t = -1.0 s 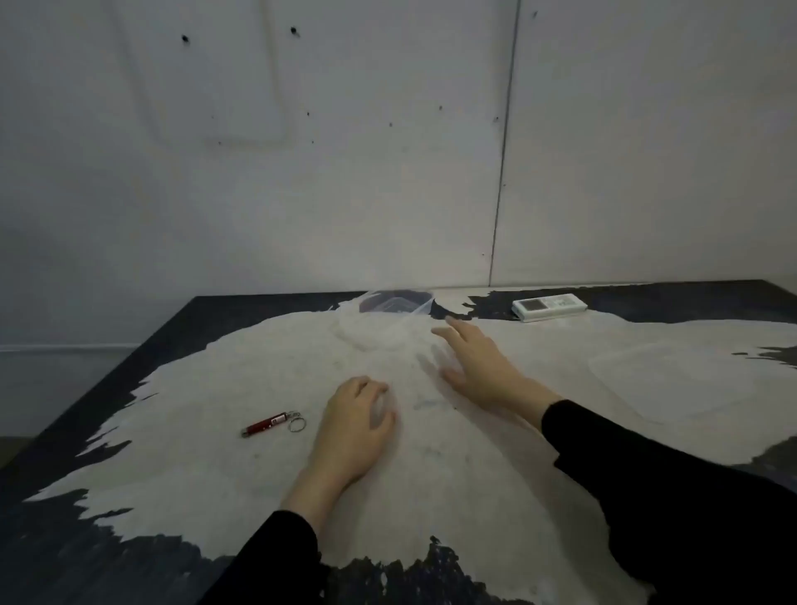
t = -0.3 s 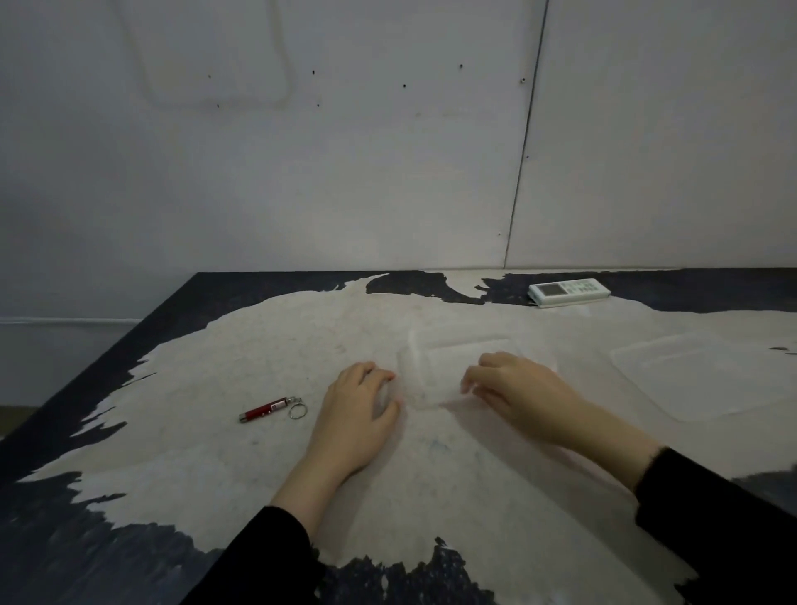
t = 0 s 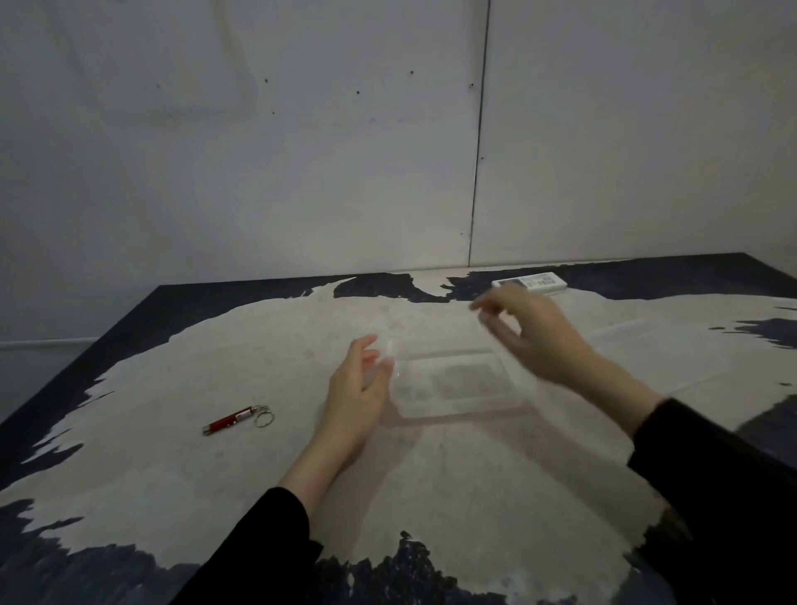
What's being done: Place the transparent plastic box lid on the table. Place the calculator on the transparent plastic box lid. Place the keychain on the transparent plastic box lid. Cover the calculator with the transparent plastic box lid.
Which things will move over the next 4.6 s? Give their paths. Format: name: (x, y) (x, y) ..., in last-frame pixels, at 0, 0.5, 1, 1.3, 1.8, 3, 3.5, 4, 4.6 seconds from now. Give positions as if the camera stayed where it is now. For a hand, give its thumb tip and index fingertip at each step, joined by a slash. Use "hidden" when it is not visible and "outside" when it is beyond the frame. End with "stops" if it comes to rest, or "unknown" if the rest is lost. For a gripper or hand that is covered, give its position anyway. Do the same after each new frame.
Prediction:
white calculator-like remote: (530, 284) (527, 293) (452, 360) stops
red keychain with ring: (235, 419) (235, 419) (235, 419) (235, 419) (238, 416) (448, 390) (441, 409) stops
transparent plastic lid: (654, 355) (654, 355) (654, 355) (654, 355) (654, 355) (654, 355) (654, 355) (557, 321) (467, 360)
left hand: (390, 360)/(384, 341) (398, 352)/(392, 333) (391, 356)/(391, 335) (392, 357)/(391, 335) (245, 403)/(239, 402) (439, 392)/(443, 388) (430, 360)/(437, 355) (414, 370)/(396, 340) (402, 352)/(412, 353)
right hand: (483, 314)/(472, 309) (519, 305)/(520, 282) (453, 376)/(445, 349) (437, 378)/(432, 355) (487, 350)/(479, 350) (483, 376)/(474, 377) (541, 336)/(528, 327) (578, 309)/(563, 291) (534, 338)/(525, 318)

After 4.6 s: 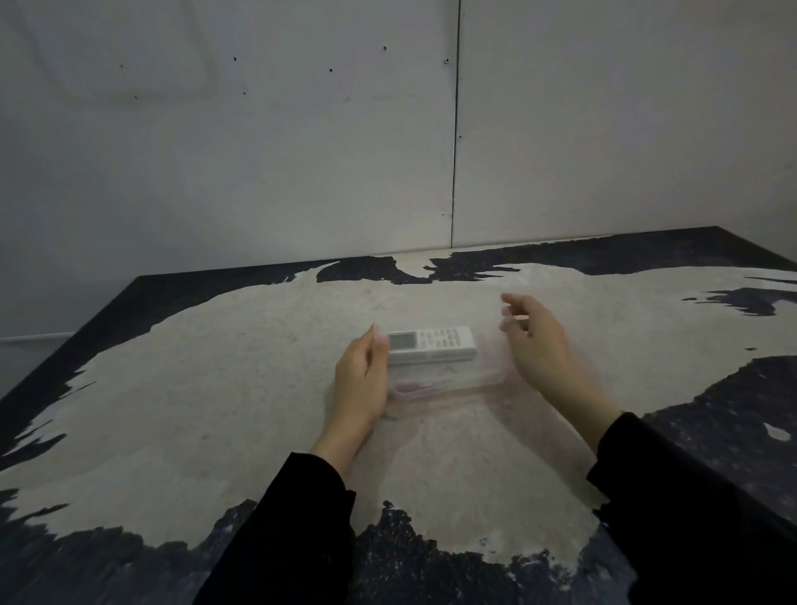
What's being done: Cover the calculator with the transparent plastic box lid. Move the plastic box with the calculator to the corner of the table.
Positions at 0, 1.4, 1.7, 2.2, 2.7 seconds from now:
transparent plastic box: (446, 364) (446, 364) (446, 364) (441, 359) (419, 367)
white calculator-like remote: (431, 344) (431, 344) (431, 344) (431, 344) (410, 344)
red keychain with ring: (421, 389) (421, 389) (421, 389) (421, 389) (400, 393)
transparent plastic lid: (446, 337) (442, 344) (441, 341) (440, 339) (418, 349)
left hand: (382, 331)/(394, 332) (423, 348)/(406, 315) (437, 346)/(423, 309) (427, 334)/(427, 313) (406, 380)/(395, 359)
right hand: (512, 313)/(504, 295) (461, 349)/(460, 313) (440, 335)/(449, 308) (435, 330)/(432, 312) (442, 385)/(436, 356)

